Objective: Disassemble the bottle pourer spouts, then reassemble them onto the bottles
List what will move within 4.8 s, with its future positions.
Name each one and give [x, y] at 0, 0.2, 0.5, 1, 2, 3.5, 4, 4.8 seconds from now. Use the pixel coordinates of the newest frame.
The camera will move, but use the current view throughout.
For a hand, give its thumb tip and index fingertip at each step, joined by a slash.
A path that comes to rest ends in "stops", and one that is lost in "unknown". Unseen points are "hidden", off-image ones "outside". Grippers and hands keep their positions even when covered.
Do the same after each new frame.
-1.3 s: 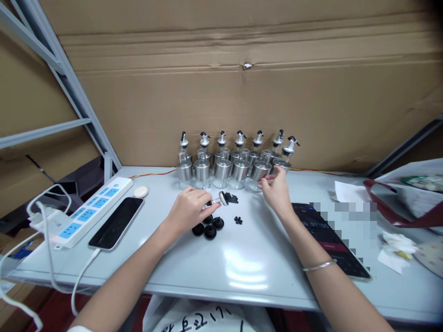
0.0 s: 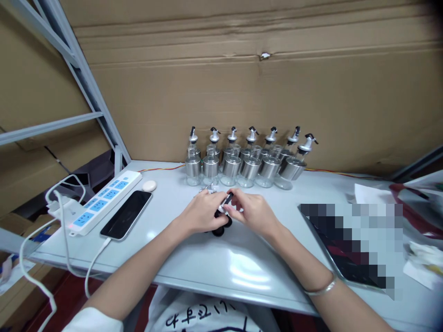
silver pourer spout: [223, 207] [225, 209] [229, 212] [217, 197] [218, 193] [213, 192] [214, 192] [223, 197]
black spout lever: [228, 198] [232, 199] [241, 195] [243, 203] [241, 200] [240, 200] [240, 200] hidden
left hand: [223, 212]/[224, 208] [223, 215]/[222, 213] [223, 217]/[224, 214] [215, 200]/[217, 195] [222, 194]/[223, 196] [222, 194]/[216, 193] [218, 187]/[210, 190] [222, 189]/[213, 198]
right hand: [223, 206]/[225, 198] [227, 205]/[231, 203] [242, 195]/[238, 203] [250, 196]/[253, 208] [242, 201]/[243, 207] [245, 206]/[247, 212] [242, 206]/[246, 214] [228, 192]/[238, 201]

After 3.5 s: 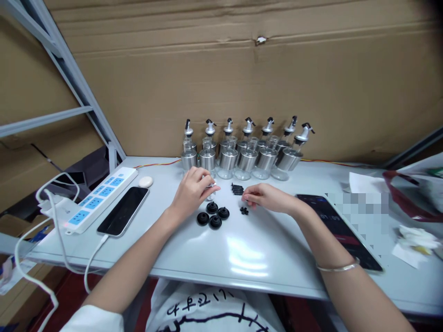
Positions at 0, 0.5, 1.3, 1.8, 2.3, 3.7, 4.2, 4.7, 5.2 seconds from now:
silver pourer spout: [210, 185] [210, 185] [219, 189] [219, 187] [229, 191] [198, 175] [197, 183] stops
black round pourer stopper: hidden hidden [224, 190] [222, 188] [235, 194] [233, 175] [221, 200] stops
left hand: [219, 186]/[213, 186] [214, 180]/[207, 183] [218, 181]/[210, 192] [216, 180]/[211, 190] [229, 194]/[223, 191] [192, 172]/[191, 177] [196, 184]/[194, 185] [193, 178]/[194, 180] [192, 172]/[182, 155]
right hand: [242, 198]/[244, 204] [239, 199]/[243, 206] [224, 185]/[234, 193] [227, 186]/[231, 189] [229, 175]/[238, 199] [241, 180]/[233, 175] [229, 201]/[217, 200] [271, 163]/[289, 150] [284, 149]/[299, 144]

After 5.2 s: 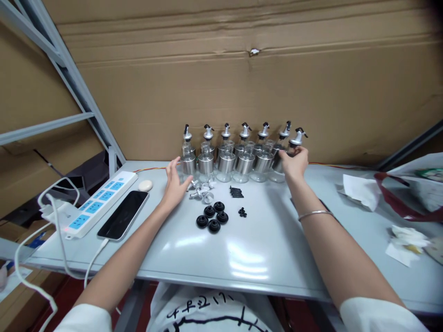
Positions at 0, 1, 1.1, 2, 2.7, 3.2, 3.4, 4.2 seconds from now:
glass bottle with steel sleeve: [285, 163] [265, 171] [259, 177] [269, 175] [268, 174] [266, 178] [261, 180] [288, 178]
silver pourer spout: [297, 138] [248, 167] [233, 178] [241, 198] [246, 200] [247, 206] [246, 209] [199, 168]
black spout lever: [305, 134] [247, 164] [224, 178] [240, 207] [248, 213] [244, 220] [242, 223] hidden
left hand: [192, 176]/[181, 159] [217, 183]/[204, 156] [231, 197]/[219, 170] [245, 197]/[239, 218] [251, 205]/[234, 226] [250, 214]/[223, 224] [246, 219]/[216, 226] [203, 169]/[206, 171]
right hand: [280, 152]/[294, 148] [246, 172]/[249, 165] [238, 180]/[235, 172] [243, 182]/[240, 189] [244, 181]/[242, 189] [242, 189]/[241, 196] [242, 189]/[242, 193] [288, 154]/[304, 155]

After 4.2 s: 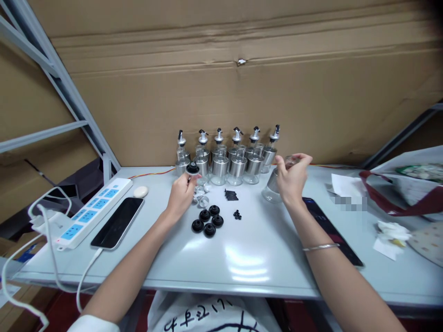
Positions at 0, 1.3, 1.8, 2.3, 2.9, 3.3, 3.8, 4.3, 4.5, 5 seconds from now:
glass bottle with steel sleeve: [278, 180] hidden hidden [268, 167] stops
silver pourer spout: [192, 173] [177, 165] [176, 164] [175, 165] [174, 167] [177, 184] [195, 190] [210, 214] [209, 220] [210, 208]
left hand: [197, 174]/[200, 176] [194, 173]/[177, 159] [191, 171]/[176, 159] [190, 171]/[176, 162] [187, 170]/[174, 161] [178, 186]/[178, 181] [191, 192]/[195, 189] [212, 202]/[211, 203] [214, 208]/[212, 208] [218, 212]/[214, 199]

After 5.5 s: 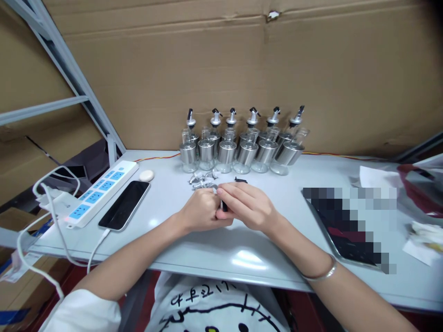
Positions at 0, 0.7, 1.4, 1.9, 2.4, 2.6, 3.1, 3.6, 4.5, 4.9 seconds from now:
silver pourer spout: [221, 205] [220, 200] [221, 191] [223, 194] [223, 197] [224, 197] [225, 196] [222, 195] [219, 188] [220, 188]
black spout lever: [224, 206] [246, 182] [245, 189] [245, 190] [245, 191] [243, 188] hidden hidden hidden hidden
left hand: [230, 212]/[219, 213] [233, 205]/[224, 193] [218, 193]/[226, 190] [226, 197]/[226, 195] [227, 198]/[227, 199] [226, 199]/[227, 200] [227, 199]/[228, 199] [226, 195]/[223, 197] [219, 189]/[226, 188] [220, 189]/[227, 188]
right hand: [219, 213]/[214, 196] [250, 177]/[249, 184] [249, 189]/[251, 191] [249, 185]/[247, 188] [248, 189]/[244, 192] [247, 187]/[244, 186] [230, 188]/[235, 198] [223, 196]/[225, 200] [240, 197]/[245, 204] [245, 188]/[248, 196]

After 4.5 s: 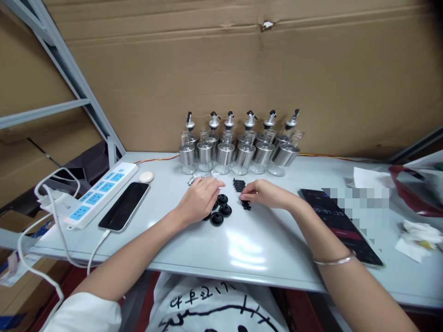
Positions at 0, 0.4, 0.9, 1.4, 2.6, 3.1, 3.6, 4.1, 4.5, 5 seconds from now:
silver pourer spout: [217, 188] [219, 189] [220, 186] [219, 185] [220, 187] [219, 186] [225, 187] [224, 182] [223, 188] [220, 191]
left hand: [218, 190]/[224, 188] [219, 189]/[225, 188] [218, 189]/[225, 187] [219, 189]/[224, 188] [219, 189]/[224, 187] [219, 189]/[225, 187] [220, 187]/[222, 185] [226, 195]/[224, 179] [230, 198]/[225, 177] [227, 205]/[210, 195]
right hand: [238, 198]/[243, 204] [243, 189]/[246, 197] [243, 186]/[235, 182] [241, 186]/[234, 186] [236, 187]/[231, 183] [238, 187]/[234, 185] [228, 188]/[221, 182] [226, 184]/[230, 181] [227, 176]/[231, 187] [223, 187]/[229, 191]

